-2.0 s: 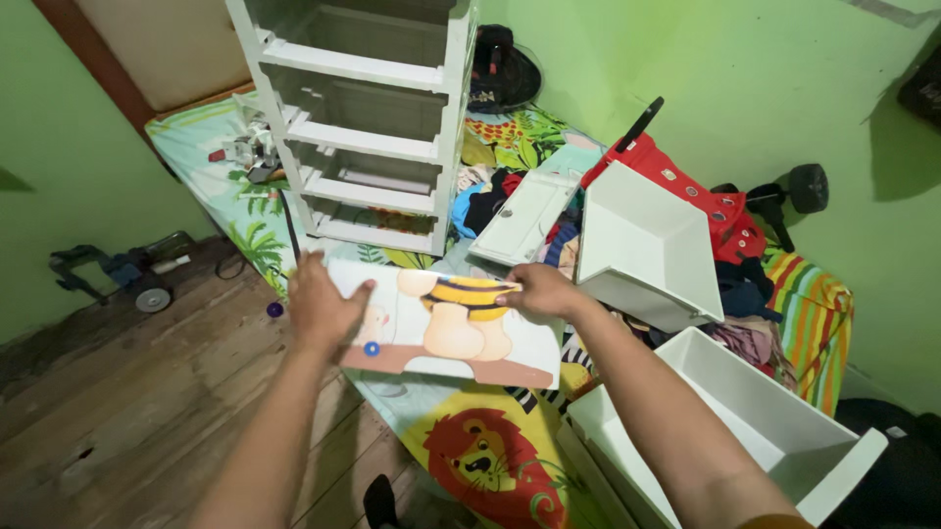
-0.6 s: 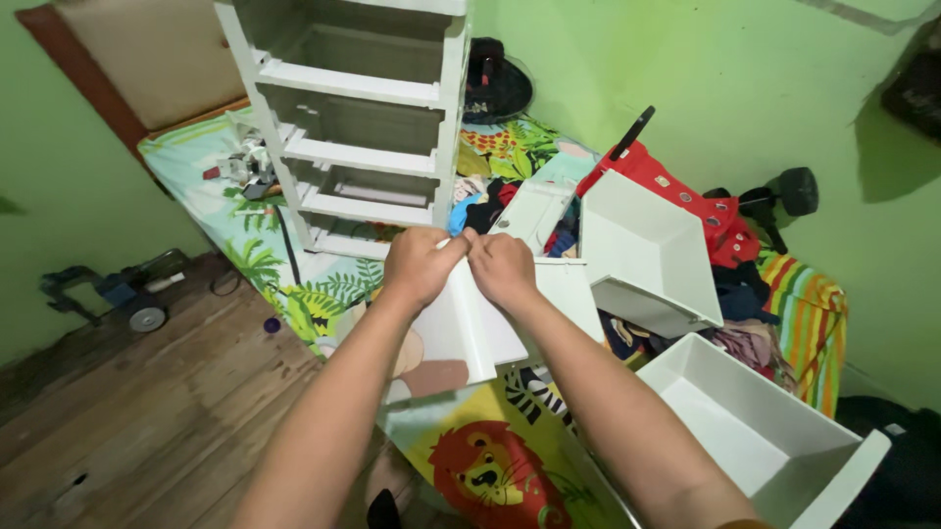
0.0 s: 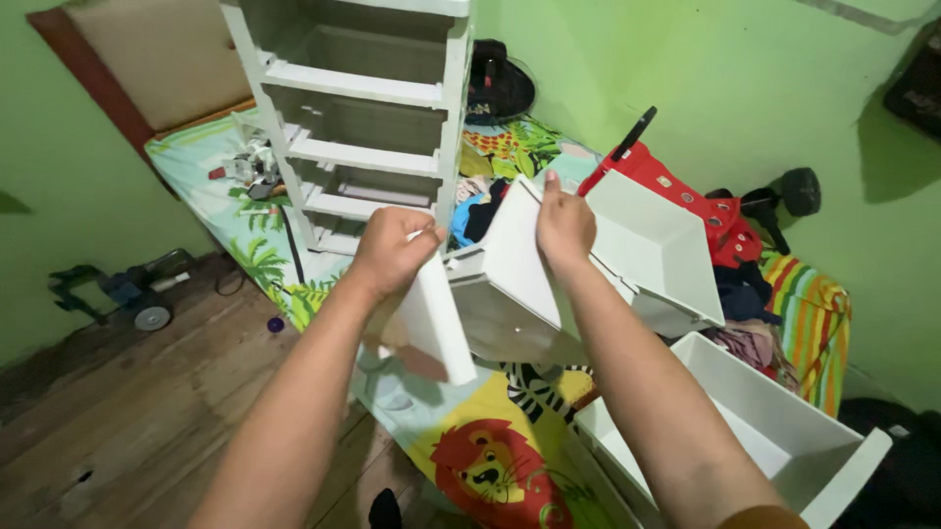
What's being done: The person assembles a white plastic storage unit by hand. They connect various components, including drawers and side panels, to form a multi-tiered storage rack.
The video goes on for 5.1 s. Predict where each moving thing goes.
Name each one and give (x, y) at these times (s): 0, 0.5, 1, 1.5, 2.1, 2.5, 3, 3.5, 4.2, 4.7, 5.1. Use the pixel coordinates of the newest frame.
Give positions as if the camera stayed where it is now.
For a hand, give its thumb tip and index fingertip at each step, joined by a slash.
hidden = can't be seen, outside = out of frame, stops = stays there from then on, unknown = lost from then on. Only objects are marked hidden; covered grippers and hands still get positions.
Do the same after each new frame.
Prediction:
drawer front panel with cartoon bear print: (422, 319) (364, 349) (376, 358) (398, 356) (434, 356) (476, 313) (535, 229) (542, 218) (551, 216) (556, 229) (556, 229)
white plastic drawer bin: (522, 282) (501, 272) (487, 249) (515, 240) (679, 189) (678, 226) (692, 223) stops
left hand: (439, 232)/(427, 245) (367, 259)/(364, 280) (374, 270)/(391, 276) (394, 268)/(409, 272) (415, 277)/(431, 283) (434, 246)/(448, 265) (503, 214)/(502, 221) (528, 246)/(523, 237) (497, 271)/(497, 256) (575, 269)/(553, 231) (697, 384)/(711, 325)
right hand: (550, 173)/(545, 214) (496, 244)/(529, 226) (517, 259)/(546, 231) (565, 250)/(603, 230) (661, 236)/(681, 234) (651, 265)/(668, 252) (639, 235)/(663, 215) (591, 237)/(572, 241) (558, 263)/(586, 240) (630, 279)/(666, 245) (729, 381)/(779, 355)

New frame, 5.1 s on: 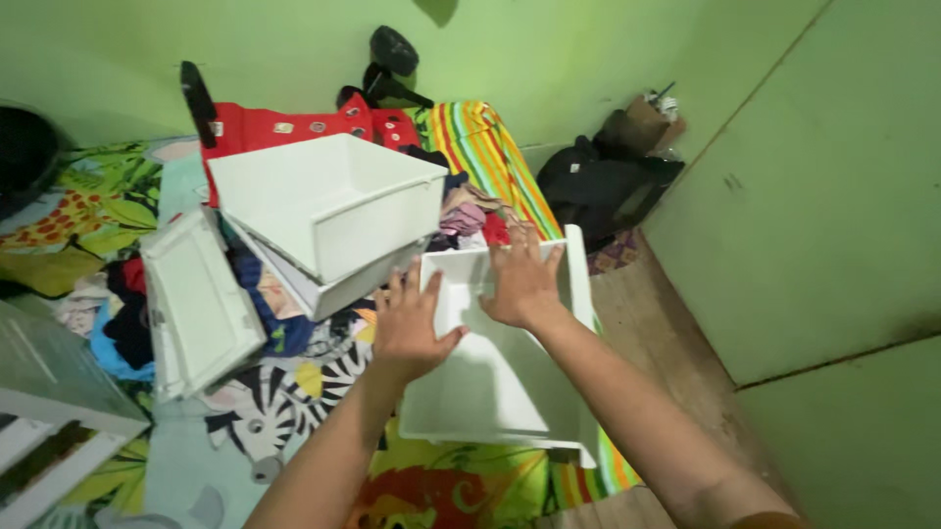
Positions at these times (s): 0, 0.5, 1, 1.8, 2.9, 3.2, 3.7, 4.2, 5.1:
white plastic drawer bin: (493, 353) (491, 335) (496, 314) (519, 357) (421, 328) (376, 327) (307, 315) (309, 303) (132, 289)
white drawer front panel: (582, 331) (594, 351) (629, 329) (671, 293) (569, 225) (499, 213) (435, 197) (435, 196) (458, 222)
left hand: (466, 331)/(435, 269) (567, 430)/(538, 382) (521, 275)/(507, 229) (532, 211)/(536, 198) (603, 391)/(564, 351) (520, 338)/(523, 323) (471, 322)/(476, 307) (464, 329)/(470, 316) (315, 313)/(349, 274)
right hand: (485, 302)/(499, 244) (567, 301)/(586, 248) (574, 262)/(606, 189) (573, 197)/(580, 169) (533, 235)/(531, 226) (521, 276)/(513, 238) (486, 267)/(492, 251) (482, 276)/(491, 261) (514, 268)/(504, 260)

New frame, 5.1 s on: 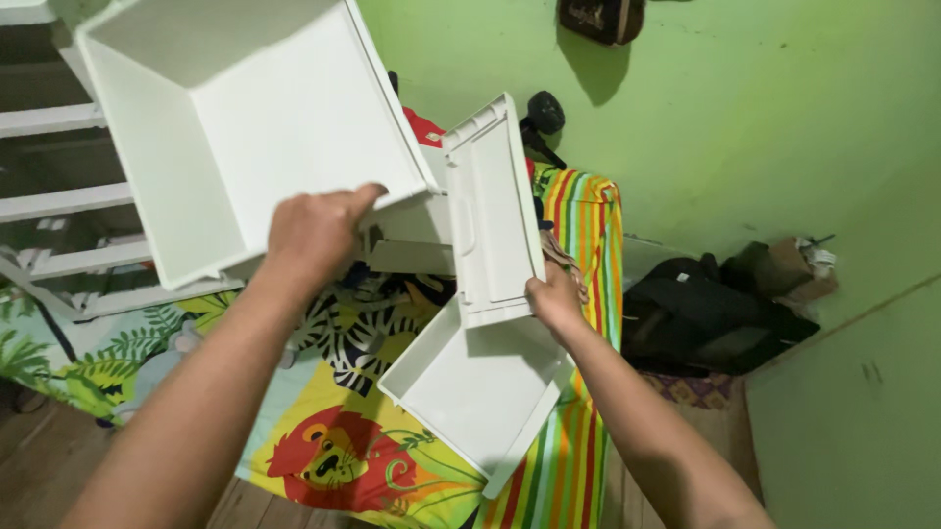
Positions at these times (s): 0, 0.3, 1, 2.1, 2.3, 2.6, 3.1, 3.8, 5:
white plastic drawer bin: (257, 132) (225, 89) (236, 85) (453, 98) (439, 104) (433, 165) (446, 162) (446, 144) (446, 144)
white drawer front panel: (493, 213) (397, 241) hidden (301, 213) stops
white plastic drawer bin: (473, 385) (473, 385) (473, 385) (473, 385) (473, 385) (473, 385) (473, 385) (486, 364) (443, 335)
white drawer front panel: (529, 426) (529, 426) (529, 426) (529, 426) (529, 426) (529, 426) (529, 426) (542, 394) (547, 318)
left hand: (349, 208)/(385, 196) (312, 171)/(349, 158) (304, 190)/(330, 185) (334, 59)/(353, 39) (341, 65)/(335, 32) (483, 196)/(464, 164) (413, 191)/(395, 169) (503, 338)/(495, 296) (480, 230)/(483, 225)
right hand: (532, 282)/(530, 275) (438, 280)/(434, 283) (303, 251)/(293, 231) (519, 171)/(508, 177) (477, 163)/(478, 177) (424, 195)/(427, 197) (479, 240)/(487, 239) (537, 386)/(568, 378) (534, 247)/(551, 188)

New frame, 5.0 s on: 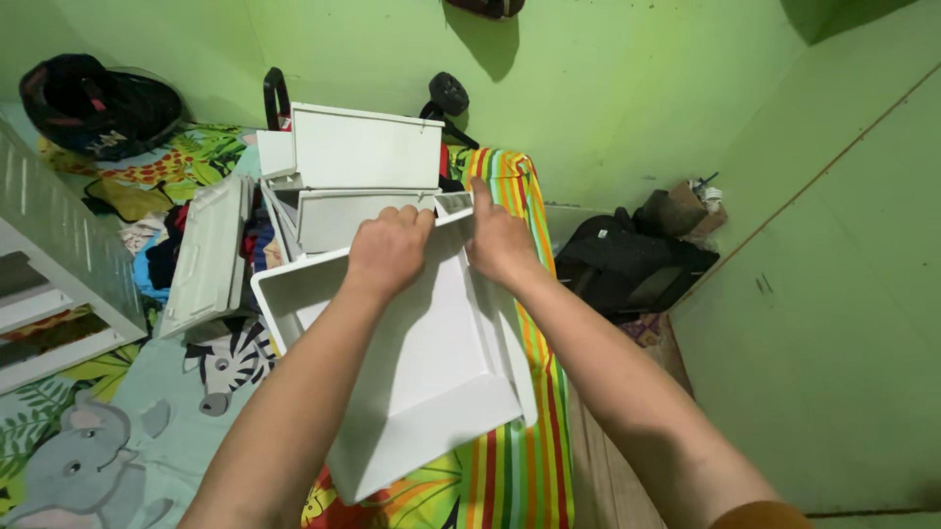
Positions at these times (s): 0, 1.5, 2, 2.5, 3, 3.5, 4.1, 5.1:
white plastic drawer bin: (400, 353) (263, 306) (198, 332) (212, 347) (163, 459) (88, 502) (149, 429) (417, 388)
white drawer front panel: (506, 316) (375, 207) (285, 216) (312, 217) (295, 274) (222, 265) (221, 252) (213, 258)
left hand: (418, 233)/(420, 227) (426, 353)/(430, 343) (381, 339)/(385, 331) (369, 361)/(377, 351) (320, 439)/(332, 412) (240, 488)/(244, 429) (215, 431)/(206, 400) (458, 494)/(479, 469)
right hand: (476, 241)/(482, 178) (405, 253)/(416, 221) (399, 288)/(406, 269) (408, 287)/(413, 273) (381, 311)/(378, 300) (259, 285)/(269, 288) (248, 282)/(267, 270) (484, 339)/(481, 323)

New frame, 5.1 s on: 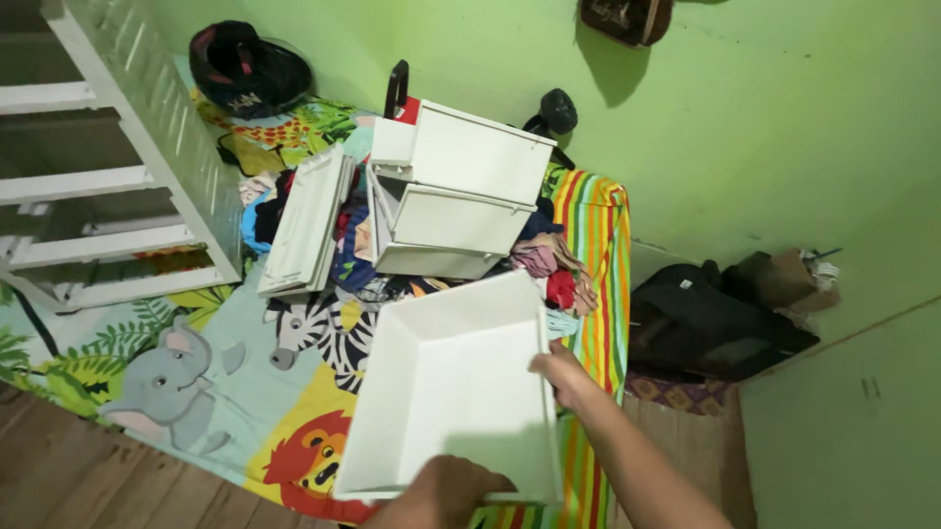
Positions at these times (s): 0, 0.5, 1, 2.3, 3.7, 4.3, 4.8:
white plastic drawer bin: (456, 394) (519, 415) (546, 369) (546, 369) (546, 369) (546, 369) hidden
white drawer front panel: (304, 220) (304, 220) (304, 220) (279, 289) (141, 213) stops
left hand: (476, 510)/(502, 492) (427, 481)/(420, 426) (243, 389)/(205, 340) (196, 386)/(190, 337) outside outside outside
right hand: (530, 365)/(530, 348) (569, 401)/(576, 415) (382, 326)/(405, 289) (296, 340)/(315, 345) (113, 31)/(140, 11) (90, 50)/(115, 14) outside

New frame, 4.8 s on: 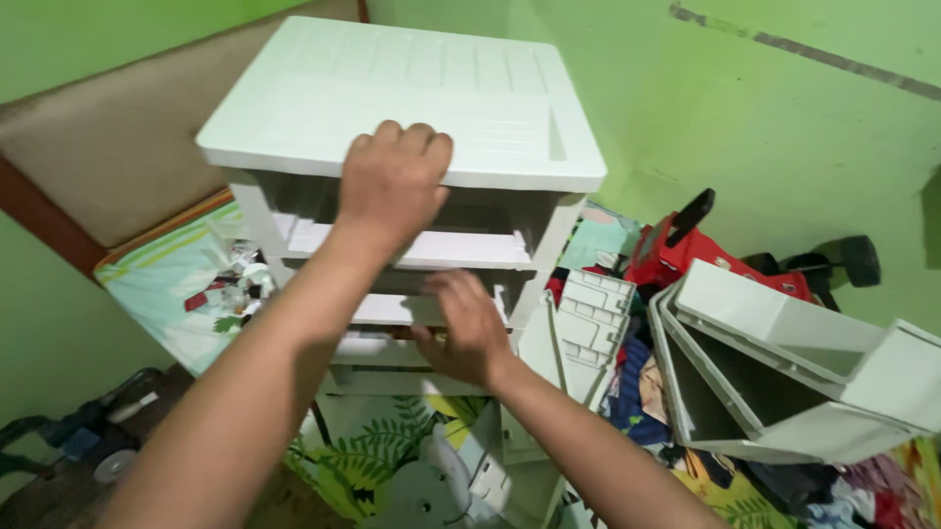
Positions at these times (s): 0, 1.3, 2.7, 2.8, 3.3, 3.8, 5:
white plastic multi-tier drawer rack frame: (404, 242) (404, 242) (479, 231) (482, 233) (454, 244) (445, 242) (465, 226)
left hand: (440, 187)/(441, 154) (400, 261)/(404, 244) (318, 215)/(297, 191) (318, 213)/(297, 193) (316, 217)/(297, 199) (312, 209)/(300, 204) (303, 176)/(293, 171)
right hand: (423, 326)/(429, 287) (462, 247)/(471, 255) (411, 76)/(372, 55) (421, 110)/(381, 87) (464, 239)/(468, 225) (548, 325)/(540, 304) (444, 201)/(401, 183)

